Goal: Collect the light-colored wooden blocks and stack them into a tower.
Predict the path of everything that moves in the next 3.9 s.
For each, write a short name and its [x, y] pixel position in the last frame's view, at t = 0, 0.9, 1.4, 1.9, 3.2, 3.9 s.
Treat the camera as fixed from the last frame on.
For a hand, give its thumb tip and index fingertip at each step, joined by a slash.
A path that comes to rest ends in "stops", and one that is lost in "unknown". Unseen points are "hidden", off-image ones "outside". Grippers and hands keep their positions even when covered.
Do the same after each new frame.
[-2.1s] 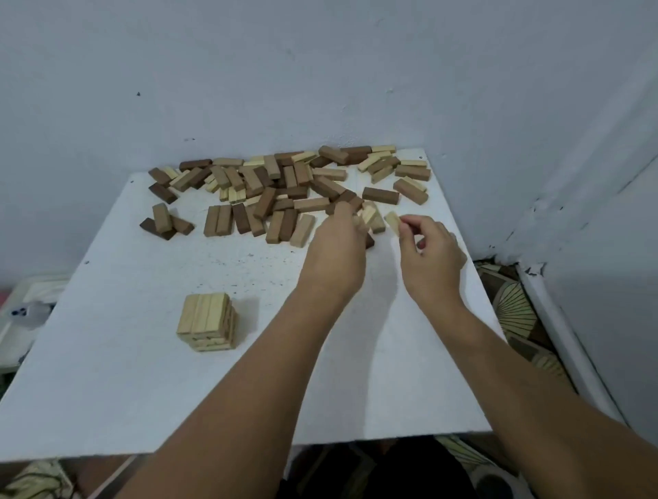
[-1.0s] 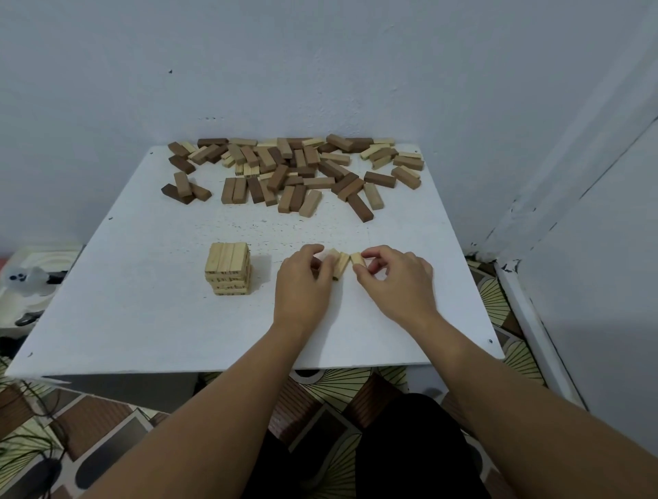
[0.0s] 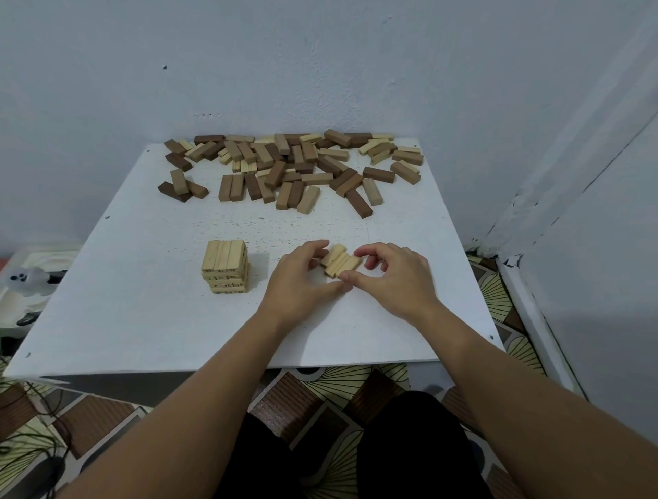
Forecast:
left hand: [351, 281]/[328, 241] [334, 275]/[318, 246] [334, 274]/[321, 245] [335, 272]/[323, 243] [330, 273]/[322, 257] [329, 274]/[320, 257]
right hand: [343, 268]/[358, 250] [357, 253]/[360, 238] [356, 254]/[360, 235] [354, 256]/[358, 242] [363, 256]/[357, 265] [366, 256]/[368, 276]

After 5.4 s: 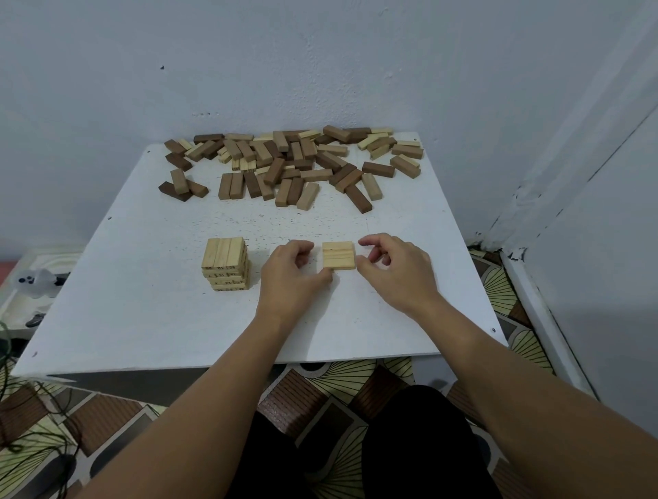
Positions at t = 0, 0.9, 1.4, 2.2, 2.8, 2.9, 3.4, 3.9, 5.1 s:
light wooden block: [339, 263] [340, 263] [312, 241] [217, 252] [221, 255] stops
light wooden block: [338, 254] [339, 255] [312, 230] [215, 242] [219, 246] stops
light wooden block: [338, 246] [339, 247] [311, 219] [214, 232] [217, 236] stops
left hand: [330, 268]/[312, 244] [336, 264]/[333, 235] [304, 247]/[308, 206] [207, 257]/[216, 219] [208, 260]/[217, 224] [209, 261]/[218, 225] [210, 261]/[217, 228] [206, 266]/[216, 231] [203, 264]/[211, 217]
right hand: [356, 254]/[360, 242] [346, 263]/[345, 239] [321, 246]/[313, 211] [223, 257]/[214, 233] [226, 261]/[222, 229] [227, 262]/[224, 230] [228, 262]/[226, 232] [227, 263]/[225, 233] [227, 263]/[228, 228]

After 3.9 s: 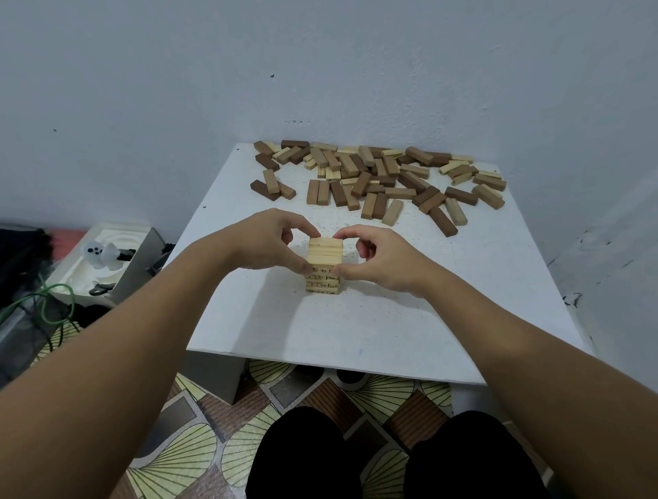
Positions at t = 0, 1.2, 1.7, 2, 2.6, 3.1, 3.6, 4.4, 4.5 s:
tan wooden block: [488, 197] [488, 197] [488, 197] [488, 197] [488, 197] [488, 197] [477, 198] [459, 199] [461, 202]
left hand: [312, 267]/[320, 235] [312, 265]/[318, 221] [313, 263]/[314, 228] [312, 265]/[316, 234] [324, 218]/[322, 209] [423, 193]/[419, 187] [470, 178]/[468, 168] [452, 174]/[449, 172] [449, 176]/[447, 174]
right hand: [333, 267]/[331, 238] [334, 267]/[334, 234] [334, 266]/[333, 234] [334, 268]/[332, 235] [368, 231]/[363, 218] [449, 220]/[446, 207] [492, 191]/[487, 192] [470, 190]/[466, 186] [468, 189]/[465, 186]

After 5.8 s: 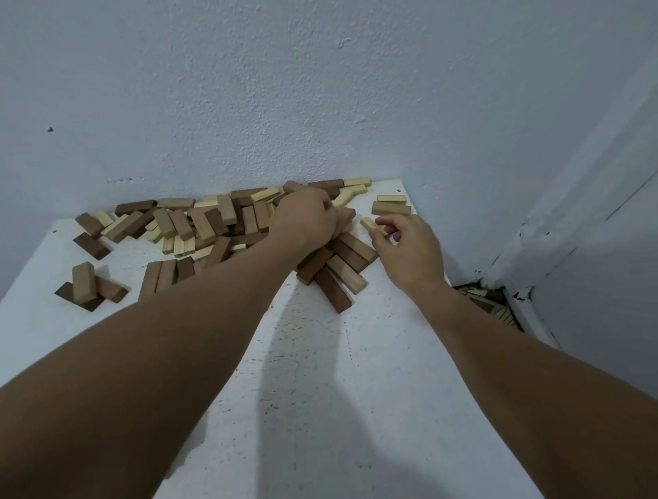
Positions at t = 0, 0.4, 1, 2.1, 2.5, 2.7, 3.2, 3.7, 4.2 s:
light wooden block: [370, 225] [374, 229] [372, 229] [375, 223] [391, 243] [391, 305] [354, 397] [330, 421] [332, 416]
light wooden block: hidden hidden hidden hidden [350, 237] [361, 311] [318, 430] [308, 428] [314, 423]
light wooden block: hidden hidden hidden hidden [342, 227] [352, 297] [301, 422] [291, 430] [297, 430]
left hand: [335, 204]/[330, 209] [342, 207]/[335, 211] [355, 202]/[347, 182] [352, 193]/[334, 179] [361, 239]/[331, 230] [370, 316]/[345, 305] [325, 442]/[291, 421] [322, 454]/[285, 443] [318, 459]/[292, 425]
right hand: [372, 226]/[375, 219] [369, 228]/[379, 213] [372, 228]/[375, 219] [372, 223]/[376, 217] [388, 242]/[394, 240] [391, 304]/[397, 300] [351, 406]/[361, 381] [327, 441]/[339, 390] [329, 436]/[338, 372]

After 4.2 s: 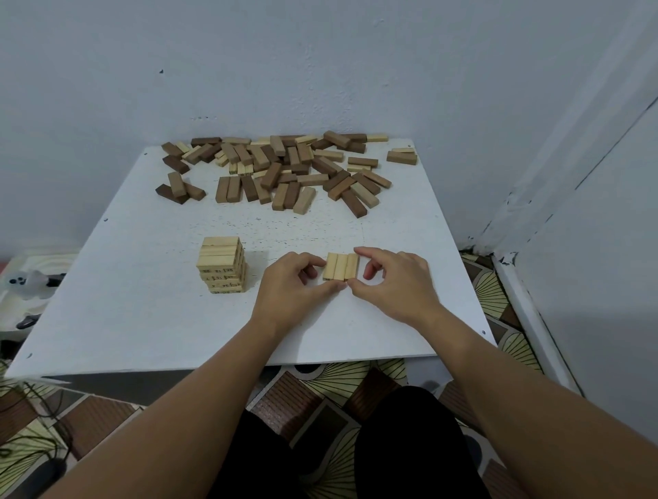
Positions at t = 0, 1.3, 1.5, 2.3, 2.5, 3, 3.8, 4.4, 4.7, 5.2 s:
light wooden block: [352, 266] [351, 266] [352, 266] [352, 265] [350, 265] [351, 265] [324, 229] [250, 237] [248, 239] [252, 243]
light wooden block: [340, 266] [341, 266] [341, 266] [340, 265] [340, 265] [339, 264] [313, 228] [237, 237] [236, 241] [240, 243]
light wooden block: [330, 266] [331, 265] [331, 265] [330, 264] [330, 264] [330, 264] [302, 227] [226, 238] [224, 240] [227, 244]
left hand: [342, 282]/[326, 266] [341, 278]/[327, 247] [341, 279]/[334, 250] [342, 278]/[337, 250] [342, 277]/[338, 251] [342, 277]/[338, 250] [307, 245]/[308, 204] [211, 255]/[215, 216] [206, 255]/[210, 216] [210, 259]/[216, 222]
right hand: [349, 274]/[357, 243] [349, 272]/[353, 242] [349, 271]/[354, 244] [346, 273]/[347, 246] [344, 273]/[346, 245] [344, 273]/[342, 245] [306, 246]/[306, 213] [212, 253]/[215, 221] [209, 253]/[211, 223] [208, 260]/[212, 229]

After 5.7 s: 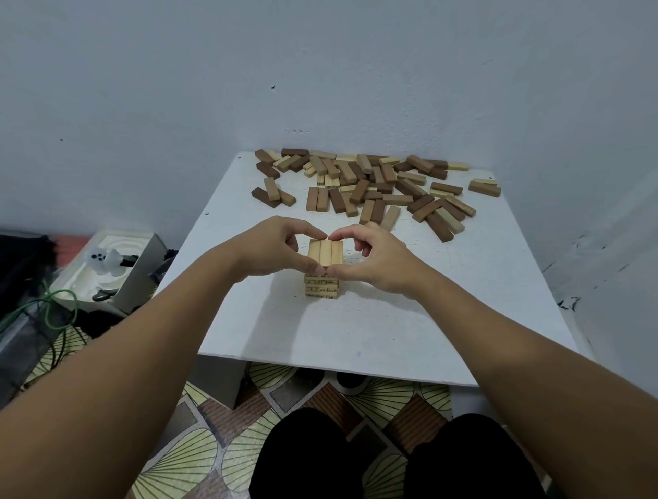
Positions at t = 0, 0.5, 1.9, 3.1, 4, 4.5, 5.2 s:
light wooden block: [337, 252] [337, 253] [336, 253] [336, 271] stops
light wooden block: [326, 252] [325, 253] [324, 253] [323, 269] stops
light wooden block: [315, 251] [313, 253] [313, 252] [311, 267] stops
light wooden block: hidden hidden hidden [335, 181] [324, 181] [355, 177] [337, 181]
left hand: [325, 267]/[327, 233] [314, 269]/[316, 235] [312, 268]/[314, 234] [326, 185]/[327, 180] [316, 183]/[314, 187] [317, 189]/[317, 184] [311, 183]/[310, 183]
right hand: [325, 268]/[327, 237] [328, 270]/[334, 234] [329, 269]/[335, 233] [339, 186]/[337, 184] [323, 183]/[332, 178] [350, 173]/[354, 173] [332, 177]/[334, 176]

